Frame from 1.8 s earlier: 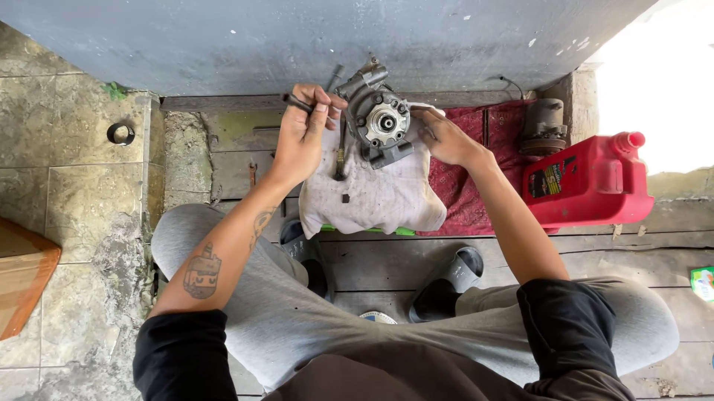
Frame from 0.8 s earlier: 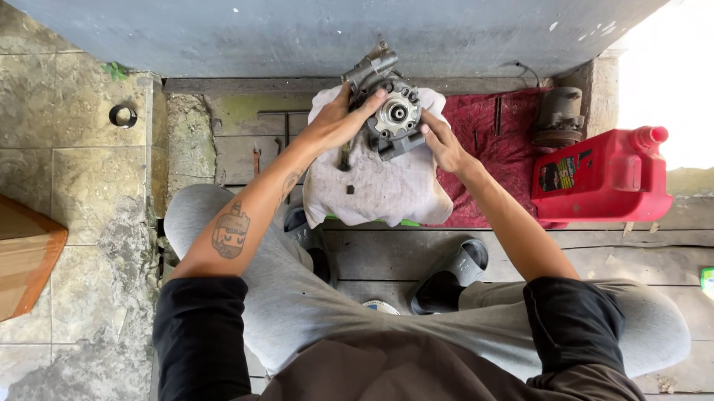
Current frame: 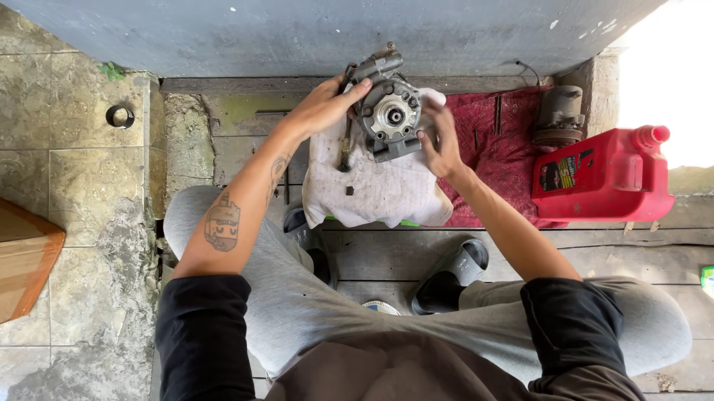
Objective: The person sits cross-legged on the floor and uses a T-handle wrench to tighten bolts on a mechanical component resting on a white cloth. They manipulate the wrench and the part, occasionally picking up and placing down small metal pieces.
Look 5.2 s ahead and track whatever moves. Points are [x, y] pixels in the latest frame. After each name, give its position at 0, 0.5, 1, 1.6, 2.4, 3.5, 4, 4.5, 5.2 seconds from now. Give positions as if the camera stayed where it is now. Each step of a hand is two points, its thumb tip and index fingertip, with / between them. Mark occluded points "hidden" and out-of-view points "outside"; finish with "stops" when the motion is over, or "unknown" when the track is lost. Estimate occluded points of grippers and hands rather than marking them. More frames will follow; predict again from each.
black Y-shaped socket wrench: hidden hidden [324, 84] [342, 163] [351, 162] [345, 168] [340, 177] stops
long dark bolt: [500, 115] [500, 115] [500, 115] [500, 115] [500, 115] [516, 97] [520, 81] [417, 62] [397, 180]
left hand: [367, 85]/[367, 79] [369, 70]/[368, 88] [341, 99]/[342, 74] [337, 150]/[329, 164] [343, 160]/[333, 155] [338, 164]/[334, 151] [318, 132]/[309, 119] [372, 87]/[366, 31] [357, 116]/[360, 103]
right hand: [418, 135]/[414, 124] [423, 134]/[436, 97] [433, 116]/[440, 73] [389, 149]/[412, 77] [511, 116]/[515, 113] [503, 132]/[505, 135] [508, 110]/[511, 108] [462, 89]/[457, 73] [474, 116]/[491, 97]

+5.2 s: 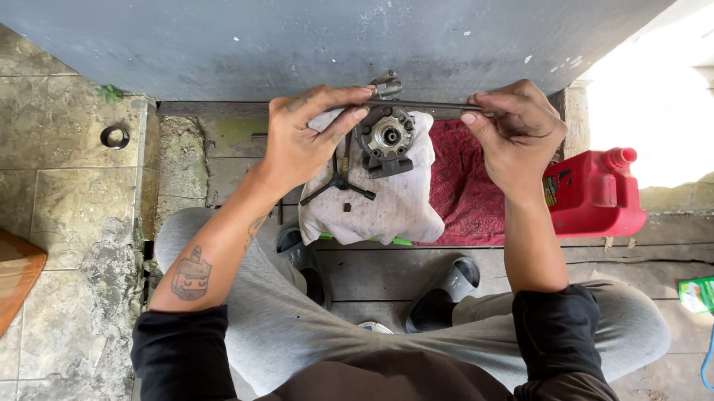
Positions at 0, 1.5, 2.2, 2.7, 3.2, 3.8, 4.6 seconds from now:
long dark bolt: [422, 105] [412, 117] [372, 145] [371, 120] [400, 120] [399, 99] [429, 98]
left hand: [364, 107]/[368, 95] [367, 117]/[370, 139] [376, 128]/[372, 83] [377, 123]/[381, 108] [377, 119]/[377, 112] [370, 104]/[363, 77] [388, 131]/[391, 158]
right hand: [463, 113]/[478, 96] [469, 108]/[471, 103] [368, 198]/[373, 152] [388, 165]/[382, 143] [418, 127]/[419, 117] [420, 115]/[428, 92] [412, 118]/[408, 111]

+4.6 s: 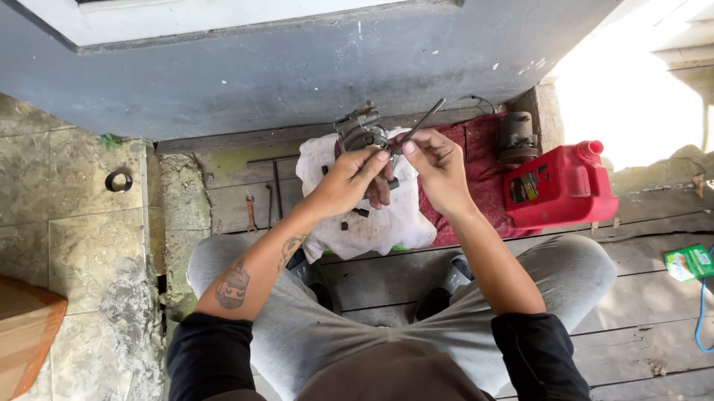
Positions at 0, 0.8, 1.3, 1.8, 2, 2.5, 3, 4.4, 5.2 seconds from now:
long dark bolt: [415, 128] [402, 132] [415, 140] [404, 148] [404, 152] [387, 157] [387, 147] [402, 127] [394, 138]
left hand: [384, 155]/[389, 177] [378, 135]/[374, 122] [380, 142]/[382, 165] [404, 155]/[404, 134] [403, 152]/[403, 143] [360, 119]/[372, 109] [351, 113]/[366, 103] [346, 133]/[347, 95] [362, 125]/[369, 123]
right hand: [403, 142]/[399, 136] [439, 141]/[443, 130] [451, 135]/[451, 121] [409, 162]/[413, 153] [403, 164]/[406, 155] [488, 114]/[469, 147] [486, 124]/[468, 151] [416, 163]/[413, 149] [410, 165]/[412, 149]

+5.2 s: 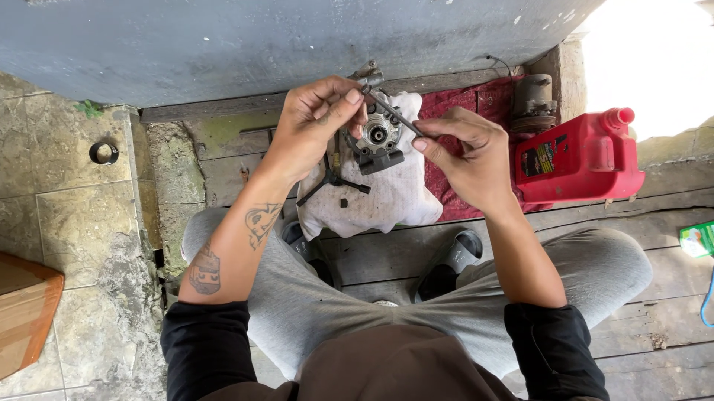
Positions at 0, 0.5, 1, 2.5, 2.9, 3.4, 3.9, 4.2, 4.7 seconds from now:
long dark bolt: [397, 115] [413, 111] [431, 113] [378, 91] [340, 75] [303, 81] [288, 79] [280, 78] [262, 84]
left hand: [358, 100]/[367, 97] [360, 103]/[368, 88] [369, 118]/[380, 113] [338, 85]/[341, 68] [313, 76]/[309, 59] [269, 82]/[263, 73] [251, 74]/[248, 71] [238, 74]/[238, 69] [216, 79]/[218, 75]
right hand: [414, 146]/[418, 127] [440, 123]/[448, 106] [455, 117]/[477, 98] [510, 57]/[450, 55] [473, 93]/[475, 88] [471, 102]/[466, 93] [470, 114]/[469, 109] [469, 119]/[471, 118] [469, 123]/[472, 121]

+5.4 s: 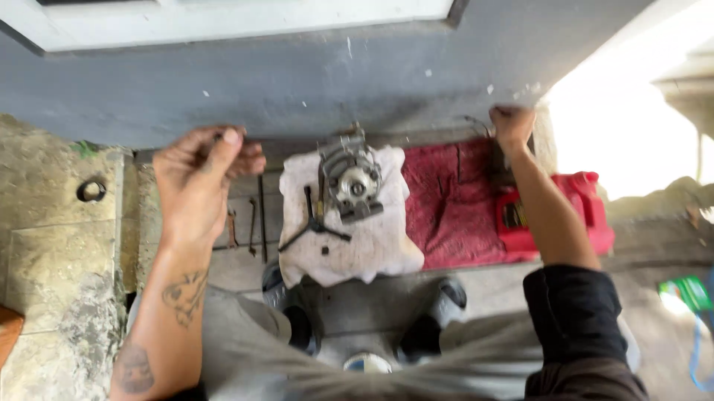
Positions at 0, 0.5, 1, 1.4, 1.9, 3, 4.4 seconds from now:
long dark bolt: [257, 138] [328, 196] [389, 220] [384, 237] [399, 246] [401, 246] [371, 247]
left hand: [230, 131]/[235, 132] [278, 197]/[282, 185] [354, 233]/[353, 221] [356, 255]/[353, 247] [378, 271]/[378, 264] [401, 259]/[405, 255] [362, 255]/[367, 257]
right hand: [494, 112]/[495, 111] [491, 166]/[493, 155] [440, 224]/[445, 213] [430, 229]/[431, 216] [419, 238]/[420, 226] [406, 245]/[403, 232] [404, 230]/[395, 218]

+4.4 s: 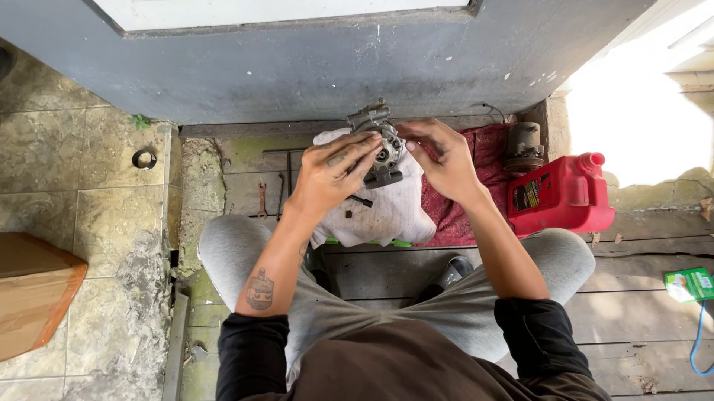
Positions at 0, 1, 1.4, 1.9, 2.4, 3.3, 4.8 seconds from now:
long dark bolt: [382, 138] [371, 161] [374, 166] [375, 170] [372, 166] [370, 163] hidden
left hand: [373, 146]/[379, 145] [363, 164]/[371, 161] [366, 170]/[373, 169] [369, 178]/[373, 175] [368, 170]/[373, 168] [367, 169]/[369, 168] [375, 162]/[359, 114]
right hand: [407, 141]/[401, 127] [389, 158]/[380, 135] [391, 161]/[384, 127] [392, 158]/[384, 126] [392, 160]/[382, 126] [393, 163]/[382, 131] [372, 167]/[393, 115]

